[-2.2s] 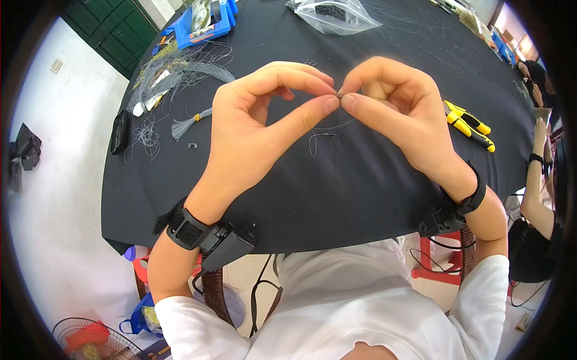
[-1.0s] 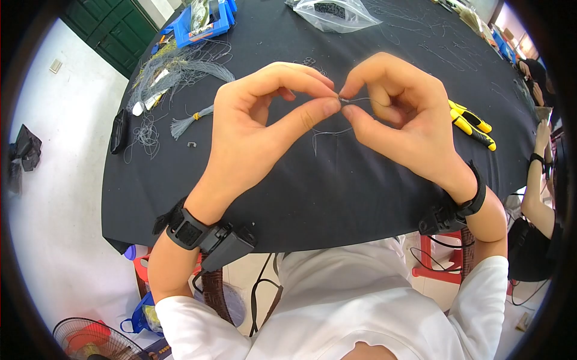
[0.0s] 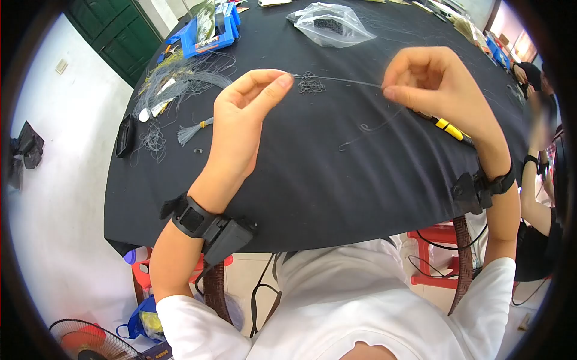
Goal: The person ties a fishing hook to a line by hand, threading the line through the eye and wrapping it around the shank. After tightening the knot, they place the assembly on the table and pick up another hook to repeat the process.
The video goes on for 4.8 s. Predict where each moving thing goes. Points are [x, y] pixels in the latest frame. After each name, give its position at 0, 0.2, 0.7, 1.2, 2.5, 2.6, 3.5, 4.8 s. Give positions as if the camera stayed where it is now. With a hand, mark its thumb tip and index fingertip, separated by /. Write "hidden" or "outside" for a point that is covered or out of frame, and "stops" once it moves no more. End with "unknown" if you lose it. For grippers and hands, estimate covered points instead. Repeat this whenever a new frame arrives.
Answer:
thin gray fishing line with hooks: [370, 85] [375, 67] [411, 91] [394, 132] hidden hidden [489, 93] hidden
left hand: [286, 82]/[288, 76] [282, 85]/[286, 81] [322, 110]/[328, 107] [320, 107]/[325, 102] [314, 107]/[314, 109] [321, 97]/[315, 105] [318, 118]/[320, 121] [288, 80]/[310, 89]
right hand: [392, 91]/[393, 91] [417, 71]/[422, 72] [461, 62]/[458, 59] [385, 126]/[368, 98] [493, 26]/[493, 26] [484, 12]/[484, 14] [493, 89]/[492, 87] [315, 93]/[309, 92]

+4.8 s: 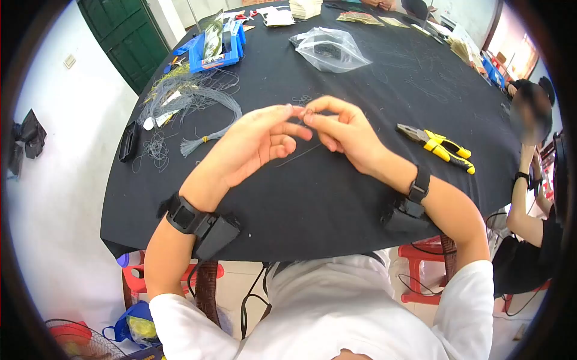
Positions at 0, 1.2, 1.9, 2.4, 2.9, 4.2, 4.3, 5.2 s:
thin gray fishing line: [305, 152] [304, 154] [314, 149] [316, 148] [315, 148] [311, 152] stops
small metal fishing hook: hidden hidden hidden hidden [324, 109] [306, 124] stops
left hand: [286, 105]/[306, 114] [297, 123]/[300, 126] [296, 122]/[303, 129] [300, 124]/[305, 131] [300, 126]/[306, 131] [294, 117]/[300, 123] stops
right hand: [310, 118]/[305, 117] [311, 124]/[309, 121] [326, 113]/[327, 109] [332, 106]/[329, 98] [332, 108]/[326, 103] [315, 121]/[309, 102] [313, 123]/[307, 103] [316, 119]/[308, 107]

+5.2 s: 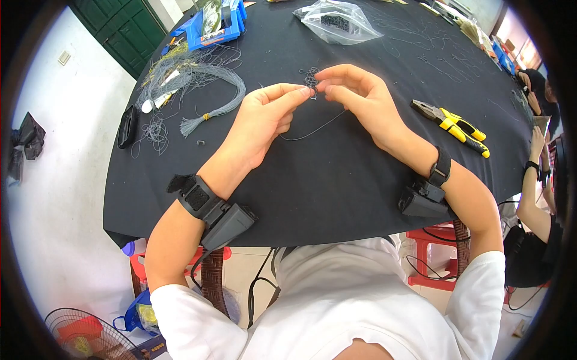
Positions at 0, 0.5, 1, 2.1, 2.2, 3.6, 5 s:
thin gray fishing line: [323, 126] [323, 126] [321, 127] [323, 126] [323, 126] [365, 96] [357, 101]
small metal fishing hook: [314, 95] [317, 103] [317, 101] [318, 96] [318, 96] [349, 100] [335, 124]
left hand: [306, 91]/[313, 94] [310, 98]/[317, 101] [312, 99]/[319, 104] [310, 98]/[315, 100] [310, 98]/[315, 100] [323, 97]/[332, 100] [326, 120]/[326, 121]
right hand: [328, 90]/[318, 77] [325, 93]/[313, 85] [323, 100]/[318, 95] [325, 91]/[319, 83] [326, 90]/[320, 82] [308, 140]/[307, 133] [369, 56]/[356, 51]

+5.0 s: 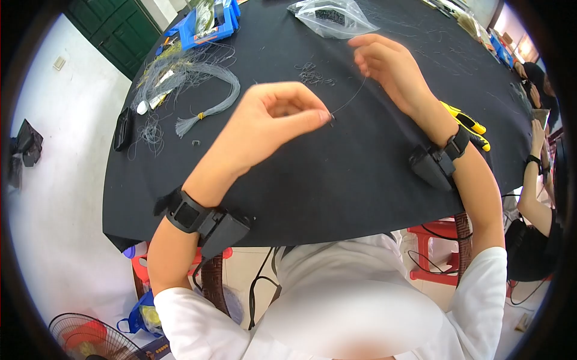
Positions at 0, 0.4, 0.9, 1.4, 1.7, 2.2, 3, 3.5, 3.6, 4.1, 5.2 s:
thin gray fishing line: [354, 95] [321, 121] [323, 117] [322, 117] [318, 112] [325, 96] [319, 92] [321, 101] [321, 103] [322, 104] [313, 85]
small metal fishing hook: [332, 120] [314, 91] [310, 88] [313, 89] [318, 91] [323, 95] [316, 90] [316, 90] [317, 89] [315, 84] [304, 82]
left hand: [322, 116]/[322, 117] [300, 89]/[303, 88] [295, 86]/[301, 83] [302, 91]/[305, 87] [308, 94]/[309, 90] [316, 95]/[318, 89] [303, 92]/[306, 85] [305, 93]/[306, 88] [306, 91]/[307, 86] [302, 85]/[306, 76] [296, 80]/[297, 73]
right hand: [365, 49]/[352, 44] [348, 79]/[340, 71] [345, 80]/[333, 79] [322, 90]/[320, 83] [329, 98]/[329, 89] [334, 105]/[339, 96] [332, 95]/[333, 85] [329, 95]/[329, 89] [329, 93]/[329, 87] [328, 87]/[330, 86] [329, 102]/[330, 100]

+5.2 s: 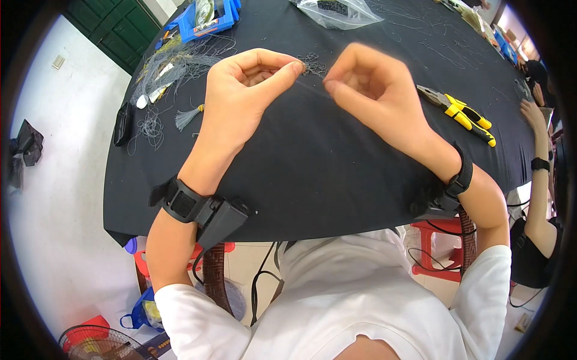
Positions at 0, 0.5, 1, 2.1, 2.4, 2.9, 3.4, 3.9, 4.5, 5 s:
thin gray fishing line: [316, 74] [323, 67] [331, 74] [327, 78] [335, 77] [343, 88] [341, 88] [334, 74] [341, 80] [320, 72]
small metal fishing hook: [307, 70] [313, 74] [330, 90] [329, 87] [344, 99] [337, 90] [334, 94] [339, 89] [338, 92] [316, 72]
left hand: [298, 68]/[299, 62] [304, 76]/[303, 70] [310, 92]/[318, 81] [312, 90]/[317, 81] [319, 98]/[327, 87] [320, 94]/[325, 82] [316, 92]/[321, 81] [331, 94]/[332, 84] [323, 94]/[326, 80] [307, 72]/[307, 61]
right hand: [333, 92]/[334, 89] [346, 78]/[349, 70] [344, 72]/[341, 64] [338, 81]/[348, 74] [342, 65]/[348, 62] [339, 62]/[340, 61] [344, 60]/[340, 54] [335, 65]/[337, 58] [346, 57]/[345, 48] [333, 86]/[339, 79]

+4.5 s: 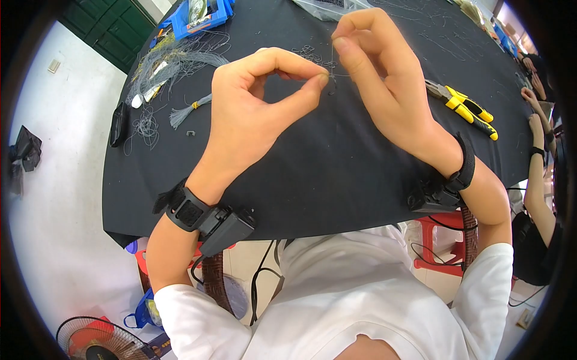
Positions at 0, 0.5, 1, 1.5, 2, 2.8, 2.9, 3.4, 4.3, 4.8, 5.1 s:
thin gray fishing line: [335, 72] [313, 63] [312, 64] [321, 63] [323, 60] [318, 63] [322, 62] [319, 63] [336, 91] [330, 101] [330, 102]
small metal fishing hook: [333, 85] [309, 64] [307, 60] [316, 64] [313, 63] [322, 71] [328, 73] [317, 65] stops
left hand: [317, 87]/[320, 73] [300, 64]/[299, 53] [296, 62]/[295, 51] [305, 67]/[303, 56] [303, 66]/[300, 56] [307, 79]/[310, 67] [308, 82]/[314, 69] [304, 72]/[305, 61] [302, 70]/[302, 60] [302, 67]/[303, 55] [304, 68]/[304, 55]
right hand: [340, 47]/[339, 38] [328, 78]/[334, 71] [330, 79]/[337, 71] [336, 74]/[352, 69] [340, 70]/[357, 68] [336, 59]/[329, 44] [336, 57]/[329, 42] [338, 67]/[334, 57] [325, 53]/[326, 49] [334, 61]/[315, 61] [326, 72]/[314, 64]

